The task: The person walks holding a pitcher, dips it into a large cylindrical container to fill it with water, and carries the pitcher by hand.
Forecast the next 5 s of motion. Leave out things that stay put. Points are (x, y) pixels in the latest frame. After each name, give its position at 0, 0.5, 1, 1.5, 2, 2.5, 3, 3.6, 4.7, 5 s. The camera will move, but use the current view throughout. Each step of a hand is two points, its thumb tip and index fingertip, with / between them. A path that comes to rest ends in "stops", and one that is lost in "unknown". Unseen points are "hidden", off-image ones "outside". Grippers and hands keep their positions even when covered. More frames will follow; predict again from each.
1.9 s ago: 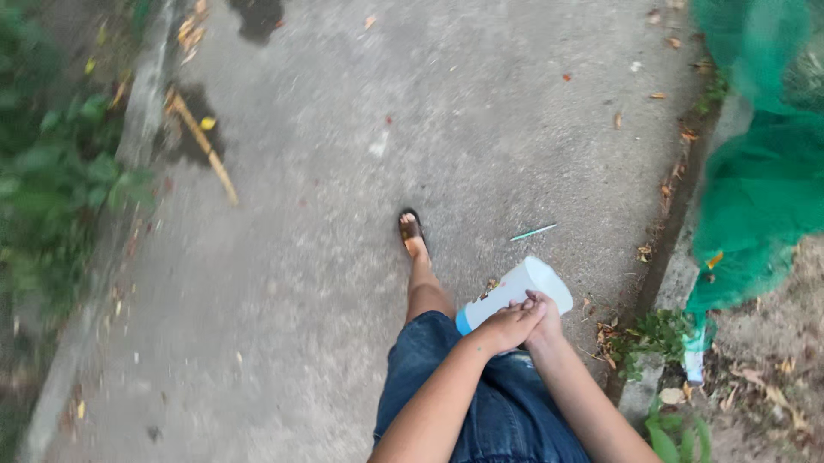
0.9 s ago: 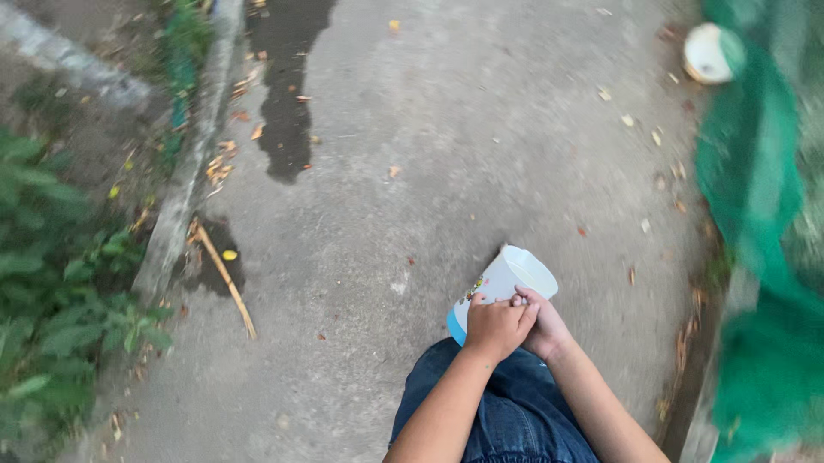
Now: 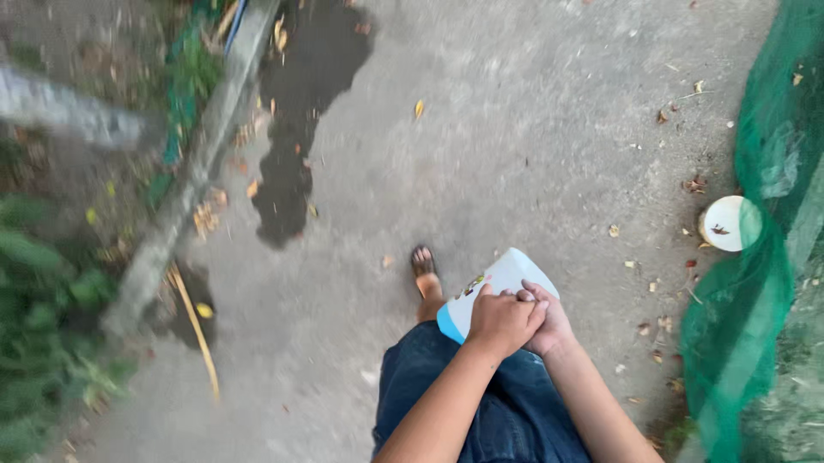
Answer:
white plastic pitcher with blue base: (497, 293) (506, 178) outside outside outside outside outside outside outside outside
left hand: (539, 304)/(524, 311) (554, 165)/(537, 182) outside outside outside outside outside outside outside outside
right hand: (526, 285)/(531, 303) (538, 169)/(519, 173) outside outside outside outside outside outside outside outside

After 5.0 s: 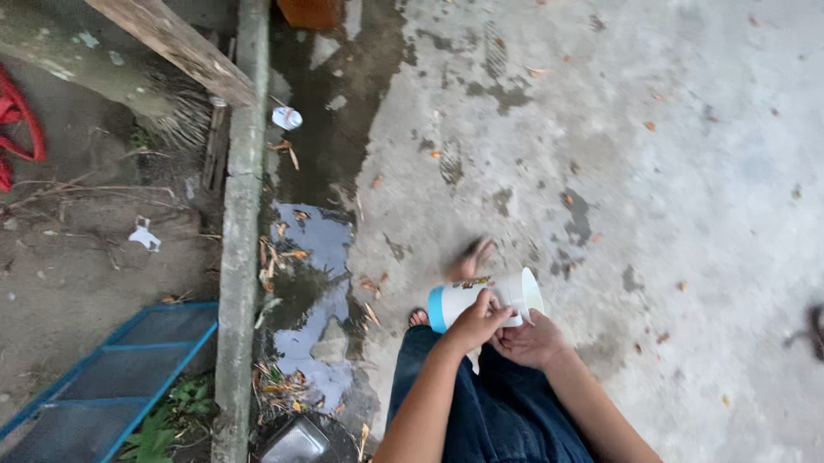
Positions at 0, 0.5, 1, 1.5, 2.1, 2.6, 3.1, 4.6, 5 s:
white plastic pitcher with blue base: (485, 302) (408, 121) outside outside outside outside outside outside outside
left hand: (509, 312)/(499, 309) (441, 111)/(417, 119) outside outside outside outside outside outside outside
right hand: (524, 305)/(501, 308) (461, 122)/(436, 139) outside outside outside outside outside outside outside

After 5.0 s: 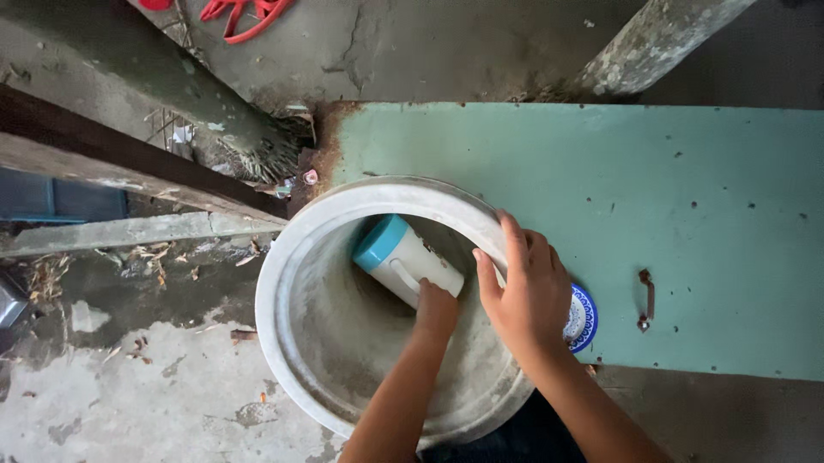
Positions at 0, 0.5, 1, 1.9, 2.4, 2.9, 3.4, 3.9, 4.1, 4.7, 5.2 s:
white plastic pitcher with blue base: (408, 262) (416, 261) (414, 244) (415, 263) (415, 268) (418, 264) (420, 263) stops
large red cylindrical container with white interior: (402, 313) (406, 311) (404, 300) (417, 298) (411, 304) (413, 295) (412, 292) (413, 292) (419, 279) (429, 272) (430, 273)
left hand: (442, 307)/(438, 304) (440, 315)/(427, 310) (447, 275)/(438, 279) (460, 291)/(447, 291) (438, 281)/(416, 245) (442, 290)/(419, 248) (438, 286)/(440, 260) (438, 256)/(428, 240) (448, 265)/(437, 236) (519, 405)/(524, 347) (513, 364)/(521, 317)
right hand: (479, 252)/(505, 212) (488, 245)/(515, 206) (483, 232)/(505, 194) (496, 241)/(520, 204) (486, 245)/(508, 208) (487, 235)/(510, 197) (493, 233)/(517, 197) (495, 236)/(521, 199) (500, 229)/(536, 193) (515, 232)/(556, 196) (517, 230)/(557, 196)

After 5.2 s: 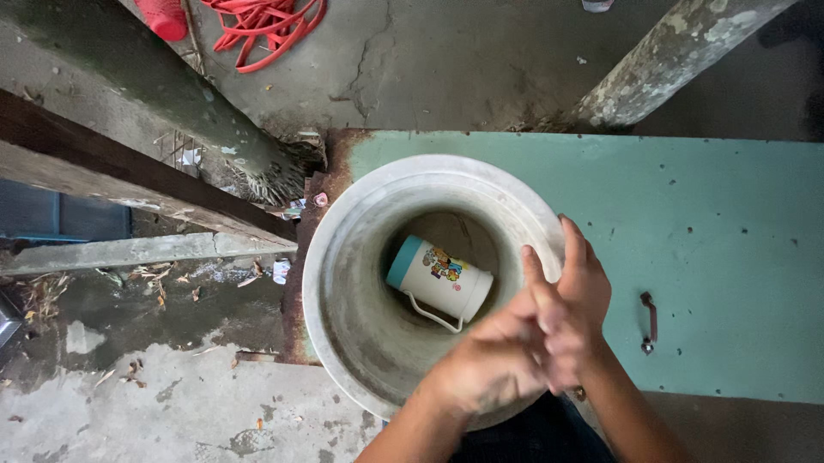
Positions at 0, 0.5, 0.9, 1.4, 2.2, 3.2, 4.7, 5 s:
white plastic pitcher with blue base: (440, 279) (440, 279) (440, 279) (440, 279) (440, 279) (435, 279) (431, 278) (461, 285)
large red cylindrical container with white interior: (439, 292) (440, 296) (438, 306) (445, 305) (438, 311) (434, 302) (418, 320) (433, 307)
left hand: (533, 377)/(540, 330) (466, 319)/(455, 287) (466, 303)/(457, 290) (549, 365)/(540, 339) (528, 371)/(517, 352) (440, 339)/(435, 332) (461, 323)/(439, 319) (456, 286)/(445, 294)
right hand: (528, 250)/(566, 218) (531, 258)/(569, 227) (530, 273)/(568, 240) (547, 270)/(581, 237) (526, 287)/(573, 250) (519, 272)/(570, 240) (495, 291)/(542, 253) (518, 265)/(564, 229)

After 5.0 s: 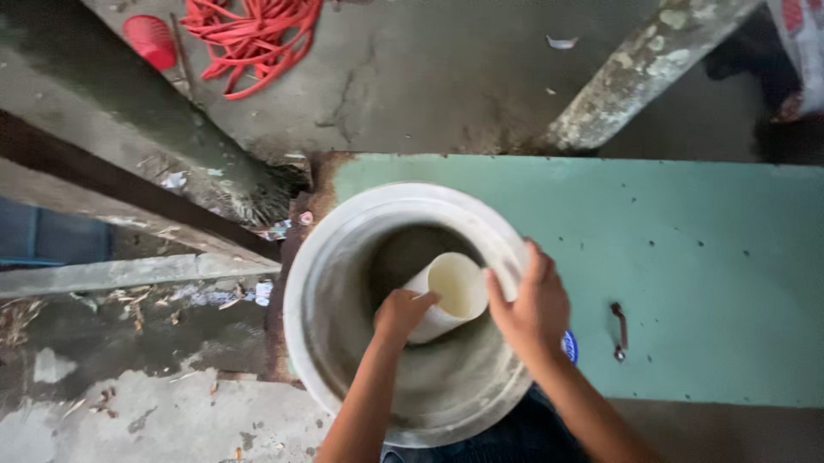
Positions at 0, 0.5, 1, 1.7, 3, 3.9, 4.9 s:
white plastic pitcher with blue base: (440, 297) (441, 283) (413, 346) (304, 428) outside outside outside
large red cylindrical container with white interior: (412, 315) (462, 266) (459, 263) (459, 263) hidden hidden hidden
left hand: (435, 298)/(425, 307) (431, 314)/(413, 310) (368, 382)/(363, 394) (322, 433)/outside outside outside outside
right hand: (489, 273)/(530, 239) (545, 242)/(575, 225) (500, 335)/(468, 280) (388, 379)/(375, 386) outside outside outside

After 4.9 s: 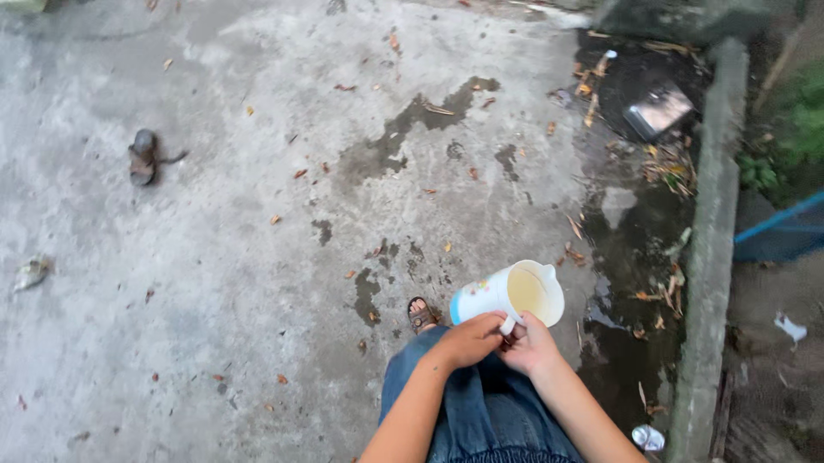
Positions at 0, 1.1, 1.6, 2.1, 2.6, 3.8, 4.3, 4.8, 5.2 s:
white plastic pitcher with blue base: (509, 298) (446, 129) (481, 70) (455, 14) outside outside outside outside outside
left hand: (498, 340)/(509, 330) (456, 136)/(459, 134) (473, 67)/(479, 68) (440, 3)/(445, 6) outside outside outside outside outside
right hand: (519, 314)/(499, 314) (463, 142)/(455, 159) (482, 103)/(470, 107) (462, 50)/(445, 54) outside/(417, 1) outside outside outside outside

